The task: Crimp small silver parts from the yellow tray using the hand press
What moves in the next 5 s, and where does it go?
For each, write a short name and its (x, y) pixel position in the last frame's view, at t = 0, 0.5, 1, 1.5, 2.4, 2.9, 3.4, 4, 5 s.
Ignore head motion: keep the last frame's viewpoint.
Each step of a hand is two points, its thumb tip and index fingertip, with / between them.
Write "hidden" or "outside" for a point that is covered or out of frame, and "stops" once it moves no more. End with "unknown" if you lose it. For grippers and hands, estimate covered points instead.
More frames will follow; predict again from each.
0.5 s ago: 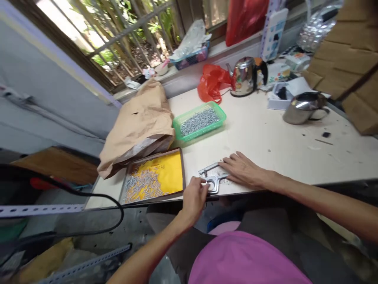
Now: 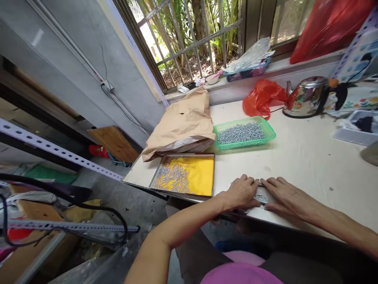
silver hand press pliers: (260, 195) (259, 198) (245, 188) (250, 180) (244, 191) (246, 189) (247, 191) (251, 187) (250, 188)
left hand: (262, 205)/(258, 185) (262, 202)/(258, 197) (280, 215)/(282, 204) (282, 238)/(285, 228) (209, 167)/(212, 167) (210, 176)/(212, 176) (205, 178)/(206, 181) (245, 191)/(239, 197) (249, 198)/(238, 201)
right hand: (265, 202)/(259, 186) (265, 200)/(266, 202) (268, 173)/(268, 174) (236, 193)/(238, 196) (246, 165)/(242, 160) (267, 196)/(262, 195) (269, 201)/(263, 198) (271, 193)/(270, 196) (267, 200)/(255, 168)

